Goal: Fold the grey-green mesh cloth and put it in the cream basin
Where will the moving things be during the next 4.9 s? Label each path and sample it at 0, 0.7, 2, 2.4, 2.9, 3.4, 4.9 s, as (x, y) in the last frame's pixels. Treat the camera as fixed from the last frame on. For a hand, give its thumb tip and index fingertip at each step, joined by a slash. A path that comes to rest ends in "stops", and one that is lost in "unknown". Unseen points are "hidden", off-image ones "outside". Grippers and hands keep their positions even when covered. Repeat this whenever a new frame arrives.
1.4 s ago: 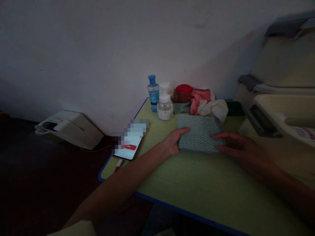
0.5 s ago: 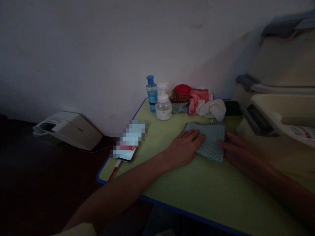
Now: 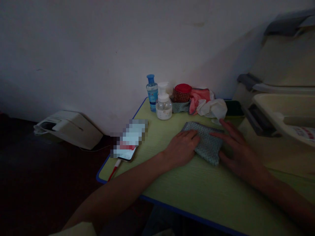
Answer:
grey-green mesh cloth: (205, 142) (205, 137) (206, 140) (206, 142) (206, 144) (205, 146) (203, 148)
left hand: (191, 146)/(200, 142) (192, 143)/(198, 138) (192, 133)/(192, 137) (193, 132)/(190, 138) (192, 132)/(188, 138) (191, 134)/(190, 137) (188, 134)/(189, 133)
right hand: (219, 148)/(208, 136) (216, 150)/(207, 145) (222, 137)/(217, 139) (219, 139)/(215, 139) (218, 140)/(214, 140) (217, 140)/(213, 141) (214, 143)/(211, 142)

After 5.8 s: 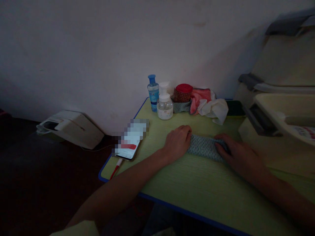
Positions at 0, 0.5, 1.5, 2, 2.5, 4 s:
left hand: (189, 133)/(191, 134) (189, 133)/(191, 134) (188, 133)/(192, 133) (196, 139)/(196, 142) (195, 141)/(195, 142) (212, 158)/(205, 139)
right hand: (215, 144)/(213, 141) (216, 143)/(213, 140) (217, 142)/(211, 139) (218, 146)/(207, 144) (218, 145)/(208, 144) (215, 155)/(206, 143)

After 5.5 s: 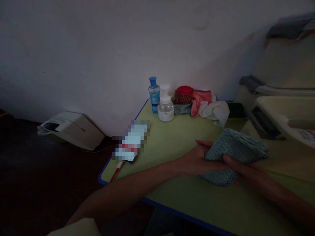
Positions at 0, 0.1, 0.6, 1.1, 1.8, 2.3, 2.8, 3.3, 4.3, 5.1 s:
grey-green mesh cloth: (232, 153) (232, 151) (232, 150) (228, 152) (226, 154) (227, 154) (230, 145) (231, 142) (219, 166) (220, 164)
left hand: (227, 168)/(232, 163) (230, 171)/(233, 160) (229, 179)/(232, 160) (230, 179)/(236, 169) (235, 177)/(239, 168) (233, 178)/(236, 169) (221, 164)/(217, 156) (223, 164)/(218, 153) (228, 175)/(223, 164) (215, 144)/(224, 155)
right hand: (223, 153)/(206, 154) (223, 149)/(205, 147) (229, 142)/(209, 138) (219, 146)/(207, 138) (214, 154)/(200, 145) (215, 149)/(202, 141) (229, 139)/(217, 128) (229, 139)/(216, 130) (218, 160)/(200, 148) (224, 154)/(204, 143)

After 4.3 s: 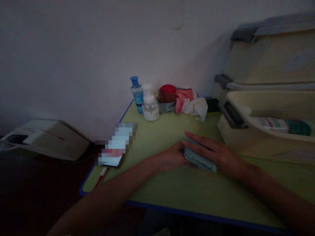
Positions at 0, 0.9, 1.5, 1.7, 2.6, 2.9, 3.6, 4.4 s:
grey-green mesh cloth: (199, 157) (201, 155) (200, 149) (197, 145) (200, 151) (201, 152) (195, 140) (198, 148)
left hand: (207, 164)/(203, 155) (196, 138)/(204, 146) (202, 153)/(202, 146) (200, 148)/(199, 142) (203, 158)/(201, 148) (206, 159)/(202, 151) (193, 137)/(189, 134) (192, 137)/(190, 141)
right hand: (199, 152)/(183, 143) (204, 146)/(186, 137) (207, 147)/(195, 136) (208, 145)/(194, 134) (194, 142)/(191, 144) (194, 143)/(195, 148) (197, 135)/(198, 137) (198, 137)/(202, 148)

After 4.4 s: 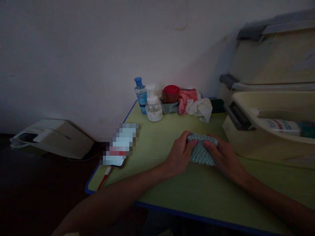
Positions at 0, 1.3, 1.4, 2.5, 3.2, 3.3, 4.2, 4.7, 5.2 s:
grey-green mesh cloth: (202, 149) (208, 146) (209, 146) (202, 157) (196, 153) (196, 152) (198, 151) (198, 136) (195, 136)
left hand: (196, 139)/(194, 142) (206, 147)/(200, 145) (205, 146)/(200, 145) (198, 132)/(192, 147) (193, 129)/(187, 144) (191, 127)/(185, 142) (194, 127)/(194, 143) (193, 126)/(195, 132) (194, 139)/(190, 129)
right hand: (202, 139)/(207, 150) (214, 137)/(212, 147) (213, 137)/(210, 147) (207, 149)/(201, 156) (203, 146)/(204, 161) (198, 158)/(194, 159) (191, 164)/(195, 163) (199, 145)/(200, 159) (211, 136)/(198, 136)

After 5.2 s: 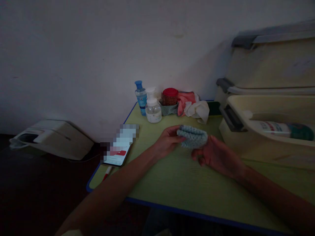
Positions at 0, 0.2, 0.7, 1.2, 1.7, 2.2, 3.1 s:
grey-green mesh cloth: (192, 137) (196, 152) (193, 146) (196, 140) (210, 125) (272, 93) (286, 125)
left hand: (190, 140)/(188, 130) (192, 152)/(192, 143) (193, 134)/(189, 131) (194, 143)/(189, 136) (190, 130)/(198, 136) (265, 106)/(241, 88) (281, 119)/(274, 113)
right hand: (206, 136)/(195, 137) (203, 139)/(201, 142) (195, 146)/(202, 137) (209, 140)/(203, 136) (220, 141)/(223, 135) (282, 112)/(286, 110) outside

